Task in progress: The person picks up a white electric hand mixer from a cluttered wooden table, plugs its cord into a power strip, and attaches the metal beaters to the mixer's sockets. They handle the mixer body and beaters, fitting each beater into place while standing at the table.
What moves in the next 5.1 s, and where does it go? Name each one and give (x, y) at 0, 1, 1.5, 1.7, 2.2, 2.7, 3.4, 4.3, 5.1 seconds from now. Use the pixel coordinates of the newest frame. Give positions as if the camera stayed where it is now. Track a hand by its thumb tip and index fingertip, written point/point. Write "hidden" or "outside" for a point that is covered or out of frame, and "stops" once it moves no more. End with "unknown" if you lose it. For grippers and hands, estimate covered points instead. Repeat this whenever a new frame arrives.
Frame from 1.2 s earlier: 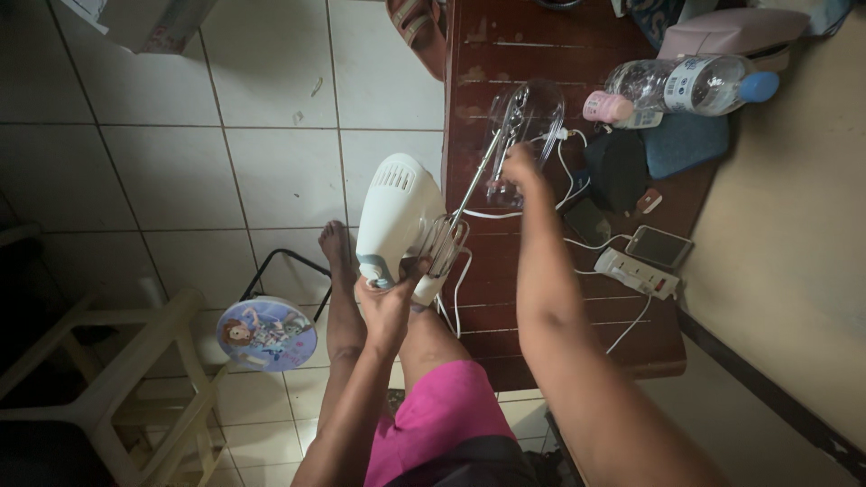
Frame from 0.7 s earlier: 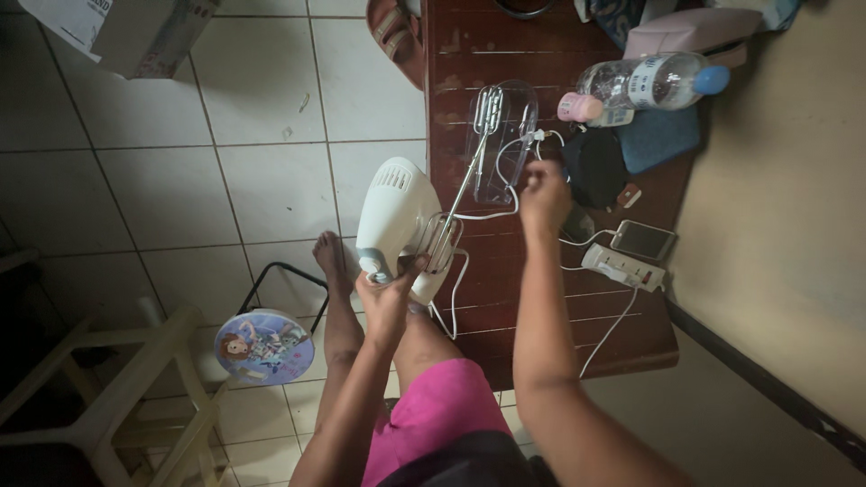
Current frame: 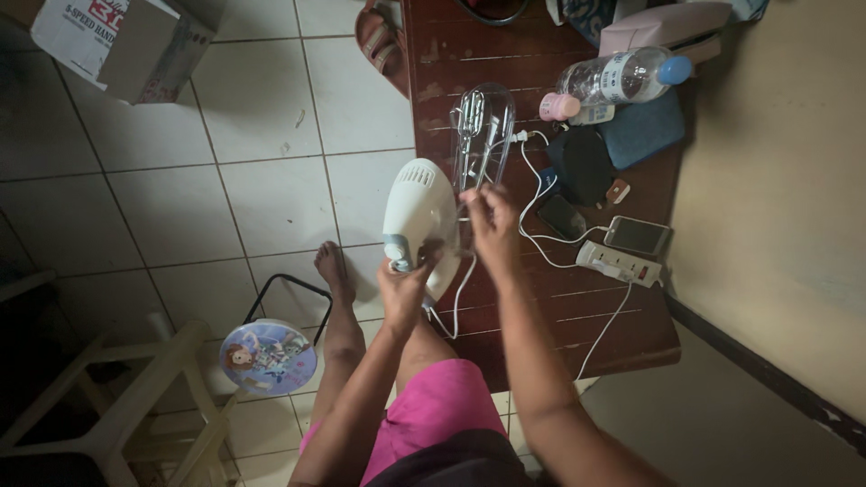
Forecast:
white electric hand mixer: (419, 221) (390, 247) (399, 282) (412, 254) (378, 333) (445, 292) (466, 293) (472, 287) (470, 287)
metal beater: (474, 203) (499, 206) (516, 207) (491, 218) (480, 298) outside outside outside outside
left hand: (437, 255)/(432, 244) (383, 292)/(384, 290) (352, 320)/(378, 282) (384, 308)/(396, 277) (386, 325)/(373, 255) (434, 274)/(457, 245) (452, 272)/(472, 258) (443, 261)/(454, 249) (435, 257)/(449, 247)
right hand: (469, 196)/(462, 198) (503, 129)/(505, 133) (538, 182)/(490, 173) (513, 198)/(463, 182) (510, 295)/(458, 235) outside outside outside outside

